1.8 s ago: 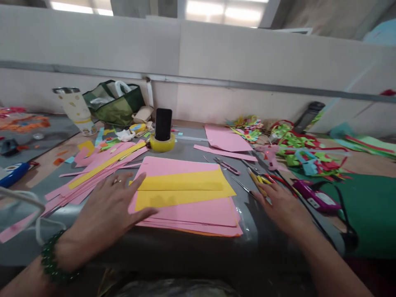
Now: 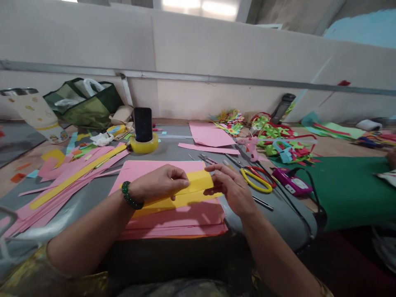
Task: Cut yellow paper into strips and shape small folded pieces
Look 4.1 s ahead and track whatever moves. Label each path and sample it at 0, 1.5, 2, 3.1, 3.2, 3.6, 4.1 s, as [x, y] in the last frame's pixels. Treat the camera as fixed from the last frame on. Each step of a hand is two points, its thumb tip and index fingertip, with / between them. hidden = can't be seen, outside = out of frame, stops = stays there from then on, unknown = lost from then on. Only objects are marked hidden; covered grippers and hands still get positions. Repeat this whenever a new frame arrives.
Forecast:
folded yellow paper strip: [176, 185] [173, 178] [169, 179] [166, 184] [165, 183] [164, 184] [161, 183]
left hand: [195, 186]/[186, 191] [115, 180]/[125, 173] [117, 180]/[121, 179] [115, 196]/[121, 201] [120, 200]/[121, 206] [143, 212]/[134, 189] [155, 218]/[140, 185]
right hand: [212, 172]/[205, 171] [214, 170]/[213, 168] [212, 171]/[211, 168] [204, 179]/[200, 171] [204, 178]/[200, 171] [202, 183]/[198, 188] [174, 185]/[163, 181]

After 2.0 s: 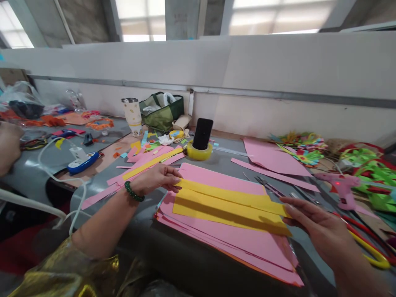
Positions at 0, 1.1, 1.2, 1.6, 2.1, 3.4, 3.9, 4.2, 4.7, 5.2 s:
folded yellow paper strip: [228, 196] [219, 199] [218, 198] [218, 198] [216, 196] [217, 198] [220, 199] [220, 197] [219, 198] [202, 179]
left hand: [184, 181]/[183, 180] [174, 193]/[177, 200] [178, 199]/[177, 204] [198, 219]/[189, 193] [210, 231]/[194, 191] [202, 224]/[193, 191] [199, 226]/[189, 193] [200, 218]/[192, 192] [186, 213]/[177, 189] [196, 182]/[193, 187]
right hand: [283, 205]/[278, 200] [264, 209]/[257, 199] [264, 209]/[258, 199] [261, 213]/[254, 217] [230, 204]/[216, 194] [253, 215]/[241, 214] [280, 223]/[259, 216] [267, 215]/[253, 209] [266, 218]/[260, 214] [254, 205]/[250, 199]

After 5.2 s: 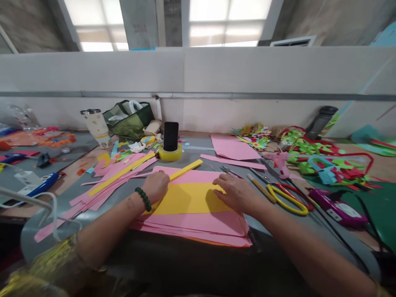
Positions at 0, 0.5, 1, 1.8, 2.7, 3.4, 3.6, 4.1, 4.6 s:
folded yellow paper strip: [173, 177] [193, 186] [185, 190] [188, 194] [175, 190] [174, 193] [173, 194] [174, 194] [186, 191]
black-handled craft knife: hidden hidden hidden hidden [271, 212] [250, 211] [248, 210] [247, 211] [258, 211]
left hand: [167, 181]/[166, 186] [167, 176]/[166, 184] [187, 191]/[187, 175] [168, 217]/[162, 189] [212, 196]/[209, 196] [213, 196]/[212, 199] [217, 198]/[224, 188] [232, 224]/[224, 191] [230, 222]/[226, 193]
right hand: [217, 189]/[214, 185] [213, 190]/[209, 166] [209, 192]/[216, 201] [223, 200]/[233, 206] [275, 216]/[276, 218] [257, 214]/[254, 215] [255, 213]/[251, 212] [257, 215]/[251, 216] [263, 214]/[258, 213]

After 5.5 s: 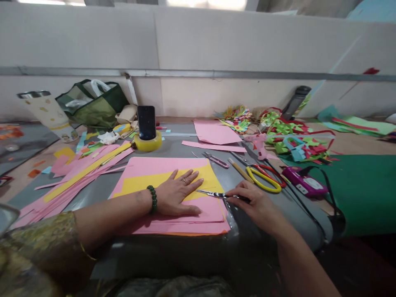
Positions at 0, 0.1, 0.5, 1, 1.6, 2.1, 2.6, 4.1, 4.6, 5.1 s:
folded yellow paper strip: [175, 185] [177, 186] [181, 188] [186, 186] [192, 184] [192, 184] [192, 184] hidden [193, 183] [192, 182]
black-handled craft knife: [223, 196] [224, 195] [231, 194] [221, 196] [223, 191] [215, 193] [210, 192] [209, 192] [201, 195] [204, 192]
right hand: [230, 198]/[225, 197] [230, 197]/[225, 196] [233, 194]/[231, 193] [228, 197]/[225, 196] [226, 192]/[224, 190] [221, 193]/[219, 193] [217, 191]/[215, 191] [218, 193]/[215, 195] [211, 195]/[209, 196] [214, 192]/[213, 193]

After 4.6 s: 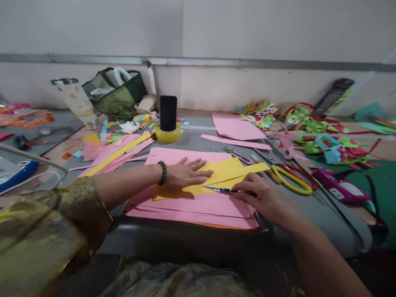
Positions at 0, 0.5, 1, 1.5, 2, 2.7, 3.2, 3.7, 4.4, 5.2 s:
folded yellow paper strip: [218, 178] [215, 177] [217, 177] [223, 178] [220, 177] [220, 175] [216, 168] [209, 171] [196, 170] [200, 172]
yellow paper strip: hidden hidden hidden hidden hidden [203, 166] [150, 147] [122, 152] [111, 159] [111, 159]
black-handled craft knife: [228, 191] [232, 188] [229, 191] [219, 196] [326, 205] [297, 196] [277, 190] stops
left hand: [205, 184]/[212, 173] [202, 180]/[215, 170] [198, 207]/[216, 177] [197, 209]/[216, 177] [209, 198]/[211, 171] [189, 175]/[187, 178] [123, 158]/[120, 161] [130, 154]/[131, 142] [174, 166]/[182, 165] [188, 175]/[188, 177]
right hand: [237, 192]/[233, 193] [240, 190]/[238, 190] [237, 192]/[233, 193] [226, 195]/[221, 196] [326, 210]/[320, 209] [240, 174]/[238, 166] [218, 170]/[228, 178] [209, 171]/[216, 180] [217, 167]/[210, 167] [214, 176]/[210, 179]

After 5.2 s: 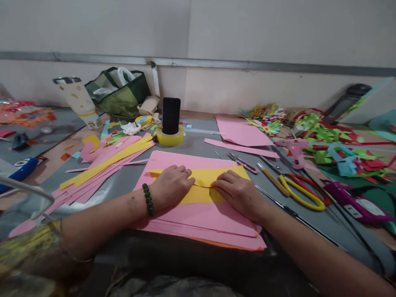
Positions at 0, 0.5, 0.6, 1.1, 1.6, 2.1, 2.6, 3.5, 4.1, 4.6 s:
folded yellow paper strip: [201, 181] [203, 181] [203, 181] [205, 180] [208, 182] [209, 182] [211, 183] [215, 184] stops
left hand: [189, 183]/[188, 185] [195, 181]/[193, 185] [194, 179]/[194, 183] [193, 177]/[187, 182] [194, 177]/[186, 182] [194, 178]/[184, 182] [194, 178]/[183, 182] [189, 182]/[210, 187] stops
right hand: [217, 186]/[212, 188] [216, 184]/[213, 188] [216, 183]/[213, 187] [218, 182]/[219, 188] [224, 184]/[225, 190] [227, 185]/[231, 192] [235, 187]/[237, 192] [243, 188]/[227, 173] [243, 194]/[227, 193] [244, 198]/[233, 196]

